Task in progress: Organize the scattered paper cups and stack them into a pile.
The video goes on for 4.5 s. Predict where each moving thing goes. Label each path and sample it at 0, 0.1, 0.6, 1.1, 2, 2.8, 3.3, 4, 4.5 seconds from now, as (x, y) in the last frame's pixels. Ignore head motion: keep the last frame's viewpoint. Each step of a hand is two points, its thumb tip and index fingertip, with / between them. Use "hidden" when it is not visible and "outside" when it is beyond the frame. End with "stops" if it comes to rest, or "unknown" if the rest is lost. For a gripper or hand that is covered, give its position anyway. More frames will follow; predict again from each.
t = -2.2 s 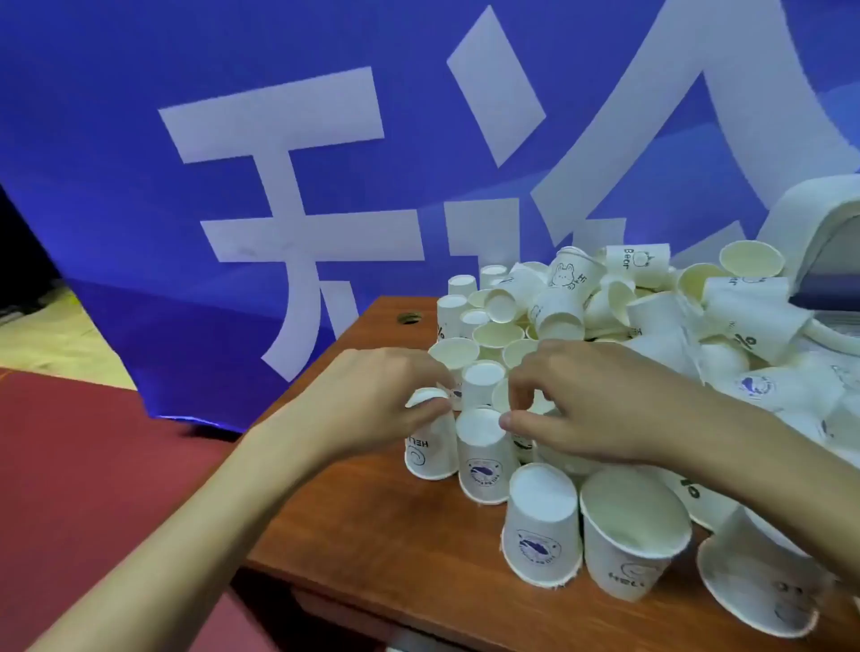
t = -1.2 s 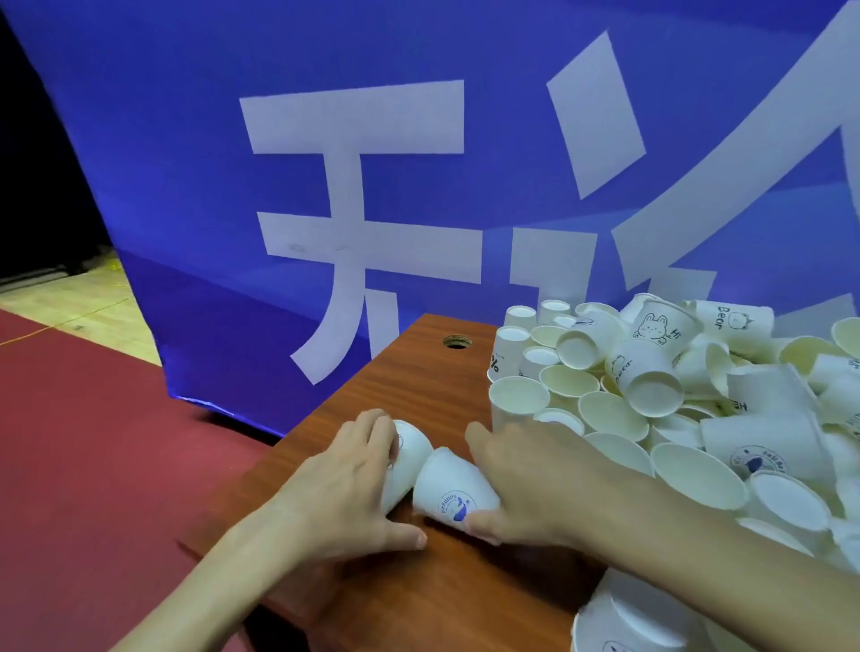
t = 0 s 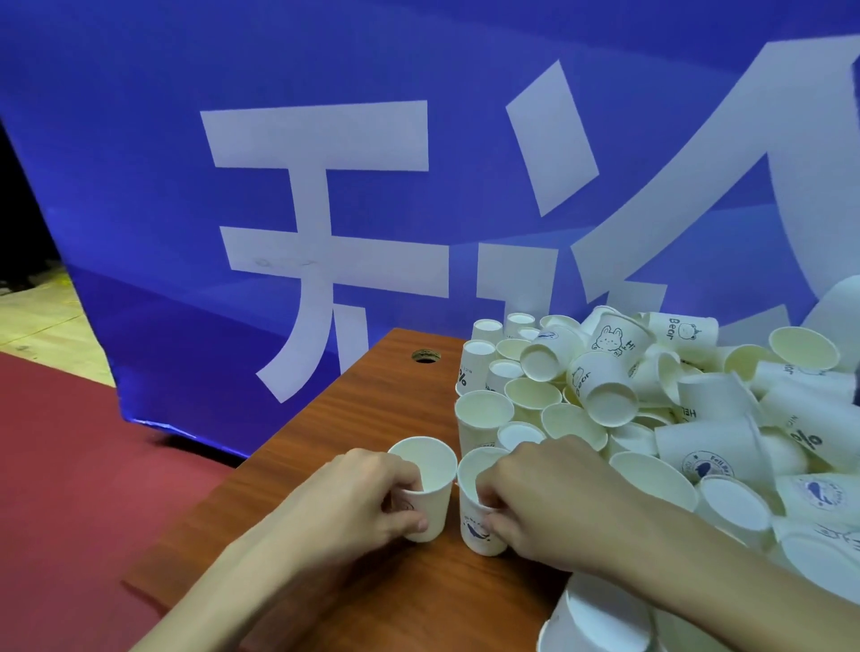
whale logo paper cup: (484, 501) (488, 505) (502, 522) stops
whale logo paper cup: (484, 418) (484, 418) (484, 418) (490, 418) (459, 382) (434, 461) (438, 473) (430, 474) (430, 474)
white printed paper cup: (565, 476) (565, 476) (565, 476) (572, 508) (550, 426) (492, 482) (496, 492) (503, 492) (503, 492)
left hand: (428, 519)/(407, 505) (433, 523)/(419, 492) (478, 403)/(476, 394) (488, 424)/(478, 423) (447, 369)/(441, 365) (438, 480)/(428, 479) (435, 493)/(424, 495) (545, 362)/(527, 351) (572, 335)/(574, 321)
right hand: (484, 501)/(512, 500) (486, 504)/(512, 501) (558, 453)/(550, 448) (557, 487)/(551, 484) (547, 394)/(545, 391) (484, 493)/(483, 485) (496, 514)/(494, 504) (597, 348)/(595, 331) (626, 329)/(625, 312)

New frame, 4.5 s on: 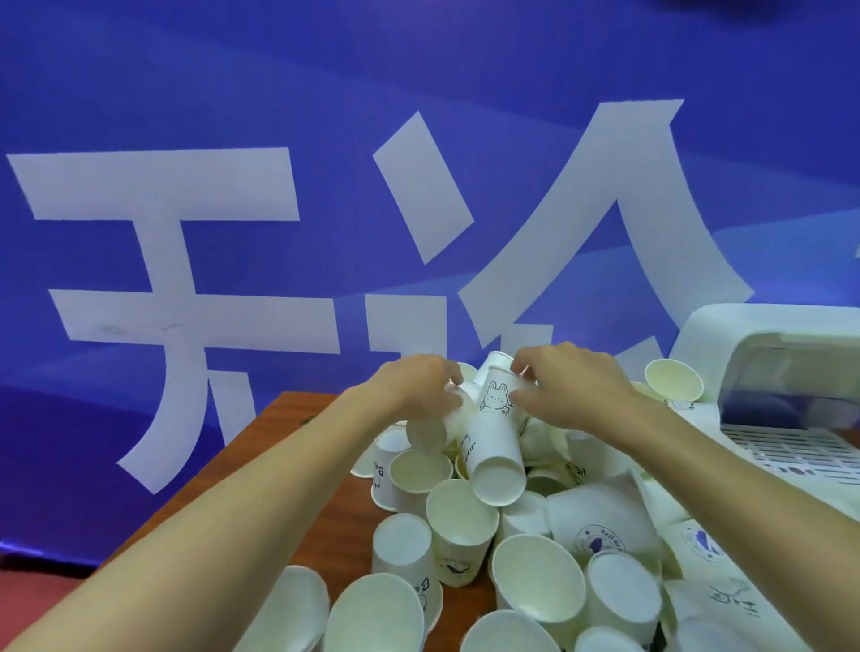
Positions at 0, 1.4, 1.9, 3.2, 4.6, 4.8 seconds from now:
white printed paper cup: (438, 419) (293, 486) (260, 597) (271, 601) stops
Hi bunny paper cup: (499, 393) (369, 461) (352, 590) (370, 605) stops
white paper cup: (419, 479) (419, 479) (419, 479) (419, 479) (396, 457) (383, 452)
Deer print paper cup: (493, 457) (493, 457) (493, 457) (493, 457) (459, 429) (445, 428)
left hand: (459, 393)/(462, 376) (294, 446)/(280, 444) (264, 579)/(240, 569) (357, 468)/(367, 468) (382, 438)/(391, 427) (360, 438)/(370, 428)
right hand: (510, 385)/(509, 364) (386, 437)/(378, 434) (380, 576)/(376, 559) (444, 427)/(444, 412) (440, 391)/(444, 393) (424, 392)/(433, 390)

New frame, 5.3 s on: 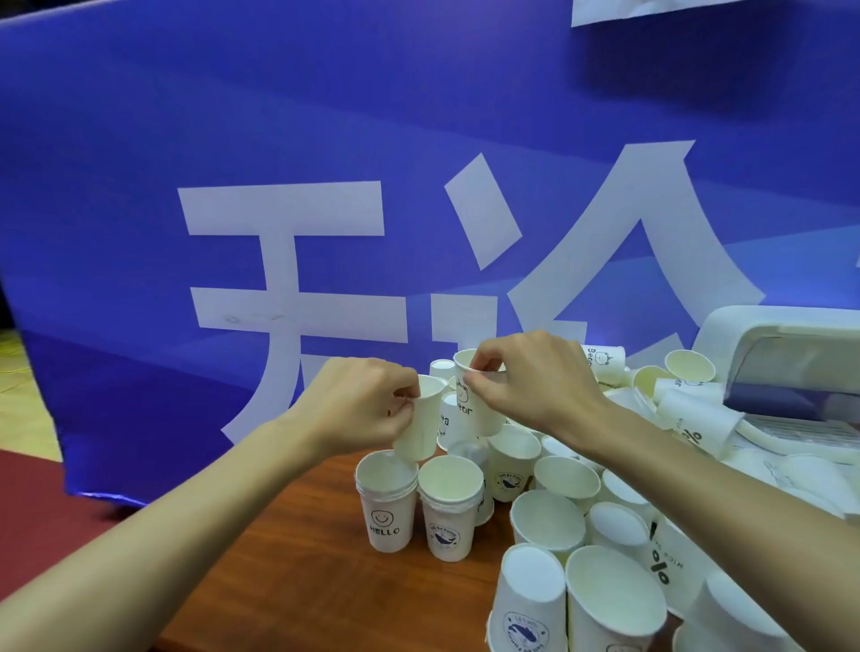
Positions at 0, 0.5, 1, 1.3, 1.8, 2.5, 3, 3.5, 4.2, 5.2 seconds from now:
white paper cup: (419, 418) (394, 460) (406, 468) (418, 474) (408, 474) (408, 474) (408, 474) (408, 474) (408, 474) hidden
Deer print paper cup: (481, 391) (443, 456) (448, 484) (467, 491) (473, 490) (473, 490) (473, 490) (473, 490) (473, 490) hidden
white paper cup with black print: hidden (508, 372) (508, 372) (508, 372) (508, 372) (571, 379) (550, 326) (506, 362) (430, 376) (417, 462)
Deer print paper cup: (602, 363) (602, 363) (602, 363) (602, 363) (596, 360) (590, 357) (611, 326) (527, 312) (500, 381) (474, 450)
left hand: (406, 400)/(408, 398) (380, 453)/(375, 448) (406, 482)/(397, 493) (412, 483)/(399, 488) (491, 376)/(502, 369) (561, 375)/(567, 361) (543, 337)/(539, 319) (503, 373)/(524, 306) (422, 375)/(416, 367) (416, 473)/(392, 469)
right hand: (466, 363)/(474, 366) (427, 440)/(439, 437) (431, 481)/(436, 491) (437, 478)/(465, 483) (564, 361)/(571, 367) (603, 354)/(618, 344) (619, 315)/(615, 293) (524, 320)/(514, 314) (497, 368)/(489, 365) (484, 460)/(486, 453)

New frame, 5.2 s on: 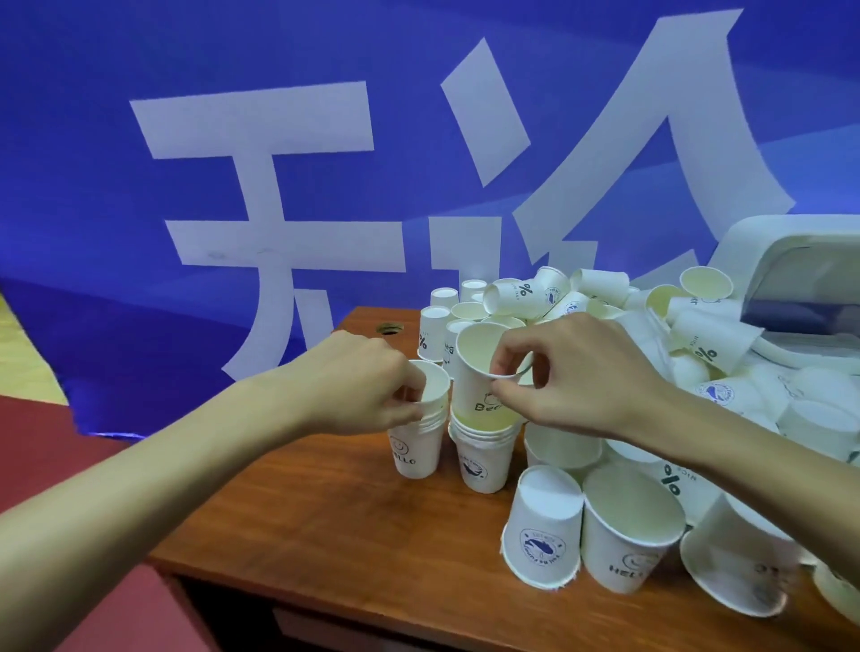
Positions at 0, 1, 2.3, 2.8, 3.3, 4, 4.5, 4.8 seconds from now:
Deer print paper cup: (486, 376) (498, 411) (498, 411) (498, 411) (498, 411) hidden hidden hidden
whale logo paper cup: (566, 309) (566, 309) (583, 296) (500, 285) (414, 334) (427, 384) (436, 402) (442, 394)
white paper cup: (642, 336) (642, 336) (611, 342) (549, 305) (488, 327) (492, 382) (490, 408) (491, 406)
left hand: (425, 402)/(399, 399) (449, 407)/(432, 397) (585, 293)/(585, 290) (497, 275)/(491, 272) (414, 319)/(407, 313) (429, 384)/(421, 379) (431, 414)/(430, 419) (437, 410)/(433, 413)
right hand: (498, 386)/(499, 379) (502, 357)/(512, 369) (643, 335)/(646, 338) (574, 297)/(572, 299) (499, 309)/(502, 314) (492, 376)/(505, 383) (492, 420)/(489, 428) (495, 425)/(489, 423)

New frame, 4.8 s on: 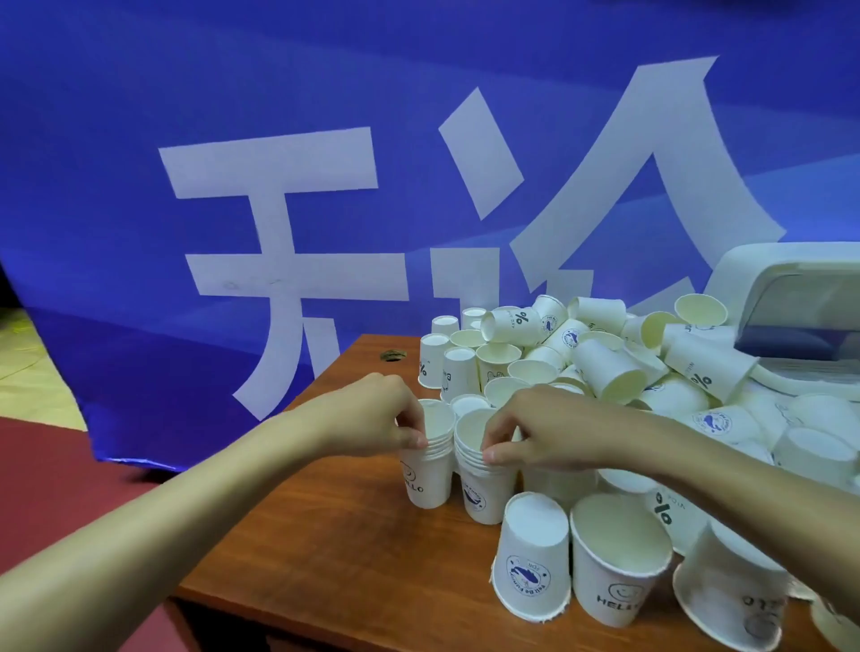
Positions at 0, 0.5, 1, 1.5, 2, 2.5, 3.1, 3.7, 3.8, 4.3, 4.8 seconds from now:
percent sign paper cup: (513, 325) (523, 324) (531, 321) (537, 319) (476, 321) (396, 352) (416, 387) (430, 419) (430, 420) (424, 426) (424, 426)
HELLO smiley paper cup: (609, 370) (604, 360) (598, 355) (591, 336) (554, 338) (459, 355) (475, 382) (477, 424) (479, 421) (492, 417) (492, 417)
left hand: (428, 438)/(424, 441) (522, 338)/(530, 314) (529, 334)/(551, 325) (518, 302)/(517, 307) (476, 300)/(468, 293) (384, 335)/(371, 323) (408, 377)/(392, 363) (426, 434)/(421, 434) (428, 434)/(421, 436) (433, 432)/(430, 422) (615, 341)/(601, 336)
right hand: (482, 453)/(478, 451) (605, 362)/(622, 351) (607, 362)/(609, 334) (602, 324)/(595, 292) (557, 319)/(549, 311) (473, 345)/(478, 344) (485, 374)/(492, 372) (468, 431)/(476, 430) (467, 432)/(474, 424) (486, 382)/(502, 392) (723, 336)/(735, 329)

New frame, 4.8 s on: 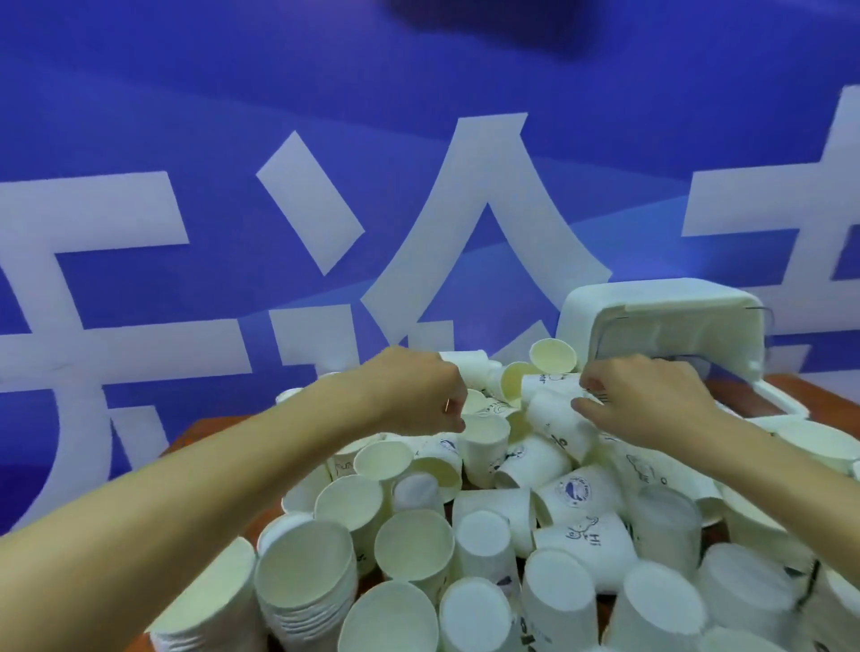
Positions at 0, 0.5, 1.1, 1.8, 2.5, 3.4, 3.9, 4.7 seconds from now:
Deer print paper cup: (551, 387) (561, 389) (549, 371) (318, 393) (159, 519) (207, 583) (217, 576) hidden
percent sign paper cup: (563, 423) (582, 426) (590, 413) (405, 423) (251, 509) (268, 575) (279, 564) hidden
left hand: (462, 418)/(449, 412) (565, 372)/(598, 374) (530, 353)/(536, 352) (298, 384)/(293, 382) (137, 495)/(126, 491) (182, 638)/(185, 621) (187, 637)/(183, 632) (317, 419)/(321, 413)
right hand: (569, 395)/(580, 383) (582, 436)/(602, 413) (607, 405)/(611, 379) (428, 395)/(412, 394) (270, 468)/(255, 466) (275, 588)/(279, 585) (282, 592)/(283, 585) (320, 448)/(337, 444)

